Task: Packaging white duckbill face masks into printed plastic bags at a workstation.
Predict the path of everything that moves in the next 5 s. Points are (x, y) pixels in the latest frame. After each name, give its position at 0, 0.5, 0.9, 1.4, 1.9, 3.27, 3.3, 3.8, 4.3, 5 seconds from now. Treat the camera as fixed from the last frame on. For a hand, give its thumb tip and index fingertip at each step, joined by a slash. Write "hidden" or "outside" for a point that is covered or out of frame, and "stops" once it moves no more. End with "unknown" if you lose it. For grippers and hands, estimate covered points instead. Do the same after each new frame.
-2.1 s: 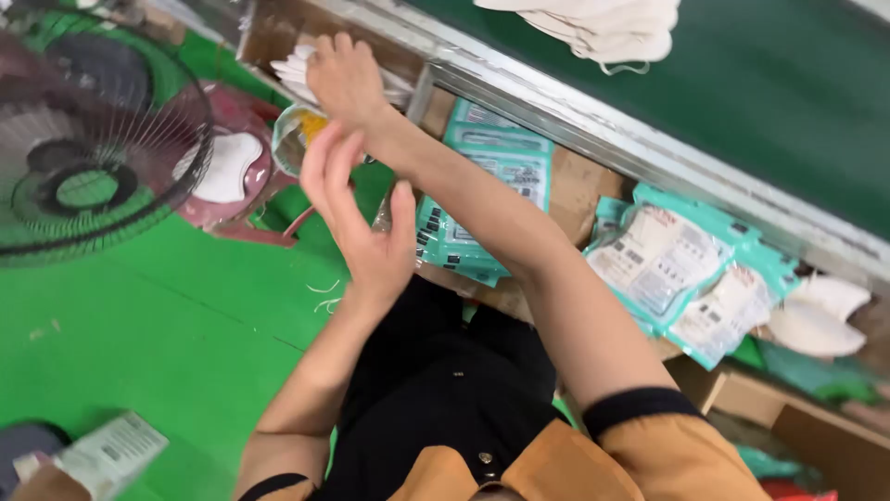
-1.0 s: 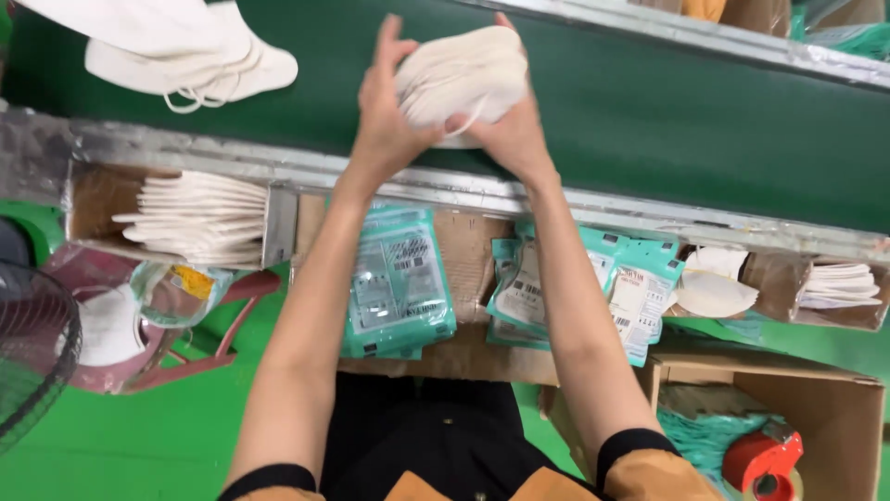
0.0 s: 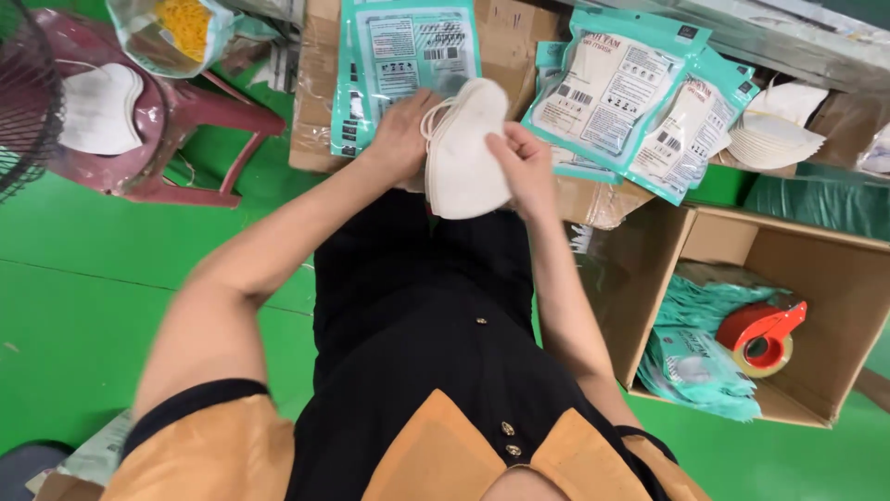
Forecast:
stack of white duckbill masks: (466, 150) (463, 159) (491, 100) (481, 67) (515, 161) hidden hidden hidden hidden hidden
teal printed mask bag: (414, 72) (429, 55) (427, 16) (474, 57) (525, 150) outside stops
stack of white duckbill masks: hidden hidden hidden hidden hidden outside outside outside outside (492, 133)
teal printed mask bag: hidden hidden hidden (446, 106) (446, 106) (446, 106) (446, 106) (446, 106) (420, 89) (401, 84)
left hand: (438, 133)/(444, 118) (452, 147)/(456, 135) (444, 111)/(441, 93) (498, 200)/(511, 173) (431, 94)/(430, 88) outside outside outside (457, 123)/(462, 111) (416, 148)/(429, 137)
right hand: (495, 137)/(491, 128) (473, 123)/(493, 110) (492, 77)/(530, 43) (508, 116)/(506, 108) (580, 95)/(584, 93) outside outside outside outside (518, 130)/(511, 111)

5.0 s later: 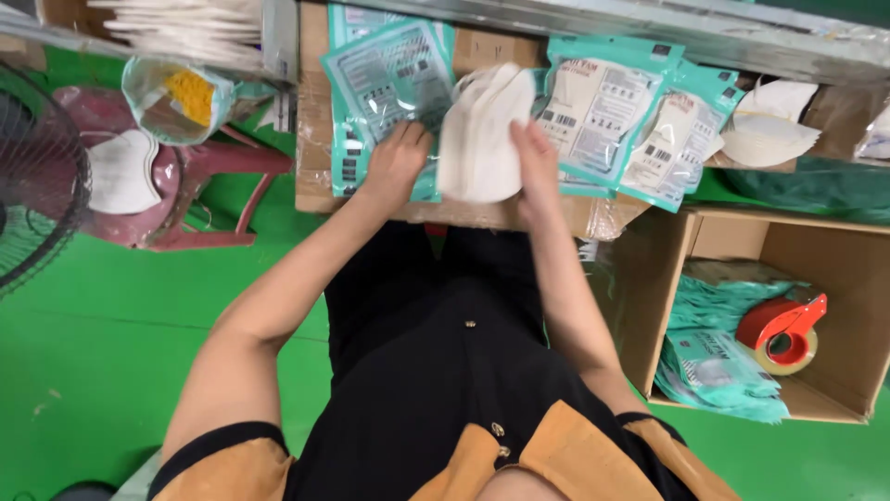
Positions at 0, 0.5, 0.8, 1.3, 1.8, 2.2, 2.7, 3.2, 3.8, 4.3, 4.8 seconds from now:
stack of white duckbill masks: (484, 135) (452, 158) (460, 150) (442, 97) (464, 117) (480, 161) (478, 162) hidden hidden hidden hidden
teal printed mask bag: (394, 95) (408, 93) (425, 45) (361, 40) (443, 111) (490, 143) (490, 139) outside outside hidden hidden
stack of white duckbill masks: hidden hidden hidden hidden hidden hidden hidden outside outside outside (511, 19)
left hand: (414, 157)/(425, 145) (419, 129)/(418, 112) (455, 163)/(451, 151) (416, 104)/(408, 91) (461, 126)/(460, 81) (419, 108)/(413, 101) (470, 122)/(469, 107) outside outside outside (519, 196)/(499, 114)
right hand: (508, 130)/(500, 114) (465, 136)/(460, 125) (481, 123)/(487, 111) (472, 144)/(462, 135) (482, 148)/(503, 124) (556, 92)/(555, 87) (514, 126)/(523, 110) outside outside outside (663, 118)/(648, 139)

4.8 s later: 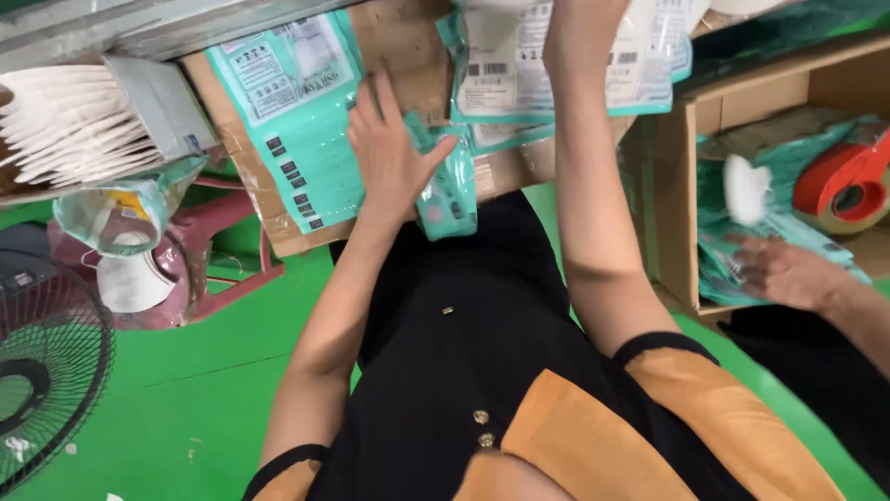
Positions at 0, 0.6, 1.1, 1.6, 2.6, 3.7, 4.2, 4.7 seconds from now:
stack of white duckbill masks: outside (541, 48) (408, 106) (386, 151) outside (423, 131) hidden hidden
teal printed mask bag: (442, 181) (253, 85) (283, 67) (272, 67) outside (416, 120) outside outside
left hand: (455, 141)/(383, 66) (242, 41)/(248, 22) (312, 142)/(313, 137) (314, 125)/(306, 115) (424, 141)/(436, 126) (351, 96)/(345, 98) outside outside
right hand: outside/(577, 7) (568, 50)/(559, 22) (439, 97)/(438, 64) (386, 125)/(398, 111) (402, 77)/(386, 59) (477, 31)/(475, 6) outside outside

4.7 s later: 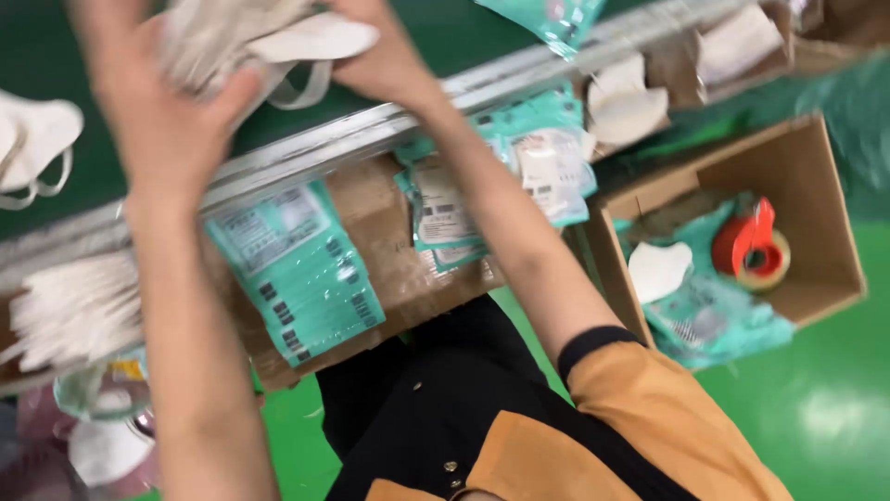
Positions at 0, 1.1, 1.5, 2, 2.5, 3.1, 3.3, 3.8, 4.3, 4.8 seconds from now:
stack of white duckbill masks: (250, 39) (306, 205) (318, 241) (343, 275) (338, 262) (357, 289) (334, 310) (357, 326) (363, 314) hidden
teal printed mask bag: (278, 239) (278, 239) (271, 241) (277, 221) (253, 230) (345, 296) (319, 319) (337, 331) (338, 323) (479, 4)
stack of white duckbill masks: (33, 139) (33, 139) (33, 139) (33, 139) (33, 139) (33, 139) (33, 139) hidden hidden (171, 76)

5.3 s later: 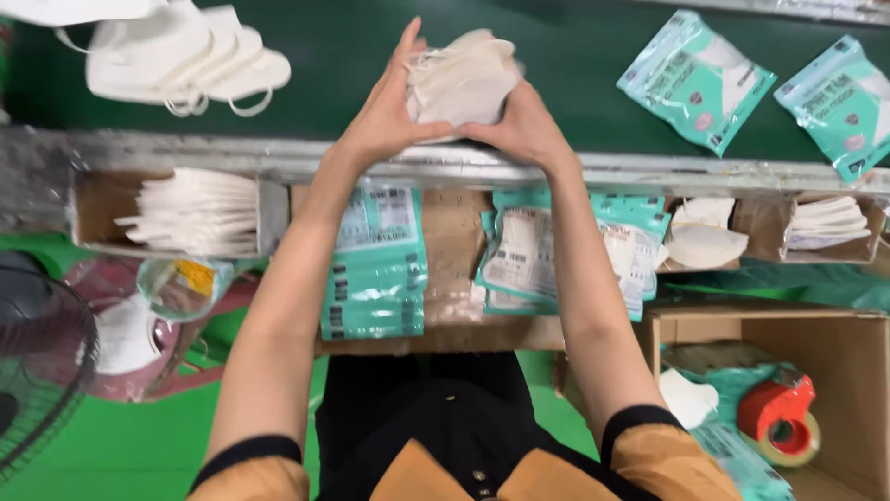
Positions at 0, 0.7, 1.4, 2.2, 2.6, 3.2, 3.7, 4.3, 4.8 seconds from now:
stack of white duckbill masks: (462, 84) (498, 137) (425, 271) (413, 253) (449, 267) (468, 308) (467, 309) hidden hidden
teal printed mask bag: (378, 225) (378, 225) (370, 240) (377, 221) (462, 267) (479, 296) (467, 292) (666, 128) (666, 128)
stack of white duckbill masks: (188, 58) (188, 58) (188, 58) (188, 58) (188, 58) (188, 58) (188, 58) (466, 77) (443, 65)
right hand: (465, 127)/(477, 57) (540, 113)/(543, 106) (435, 251)/(431, 249) (442, 279)/(437, 268) (475, 285)/(476, 267) (519, 259)/(513, 256) (493, 263)/(499, 245) (507, 137)/(560, 64) (445, 113)/(456, 68)

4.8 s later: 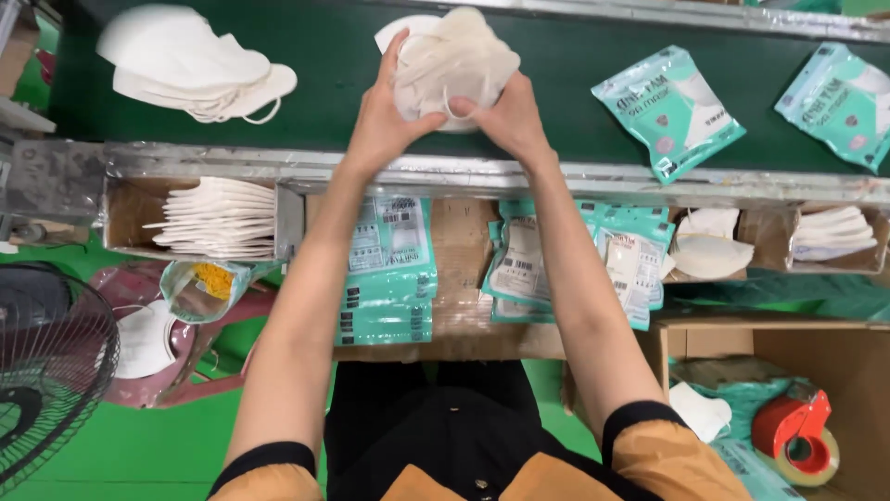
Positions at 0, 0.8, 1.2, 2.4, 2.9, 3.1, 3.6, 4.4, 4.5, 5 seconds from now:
stack of white duckbill masks: (451, 70) (437, 83) (459, 95) (437, 290) (436, 269) (421, 245) (458, 257) (449, 294) (449, 303) (455, 323)
teal printed mask bag: (387, 237) (387, 237) (387, 237) (396, 235) (397, 233) (369, 213) (455, 255) (449, 281) (454, 291) (472, 301)
left hand: (449, 128)/(409, 36) (414, 114)/(407, 76) (457, 147)/(416, 66) (406, 258)/(405, 254) (420, 272)/(410, 256) (411, 256)/(399, 241) (450, 268)/(444, 226) (417, 252)/(416, 249) (417, 260)/(414, 261) (465, 284)/(465, 284)
right hand: (453, 114)/(463, 74) (486, 105)/(501, 20) (455, 145)/(470, 93) (439, 276)/(448, 266) (453, 262)/(465, 244) (451, 284)/(443, 268) (477, 271)/(484, 246) (515, 247)/(515, 237) (511, 256)/(511, 249) (491, 286)/(492, 277)

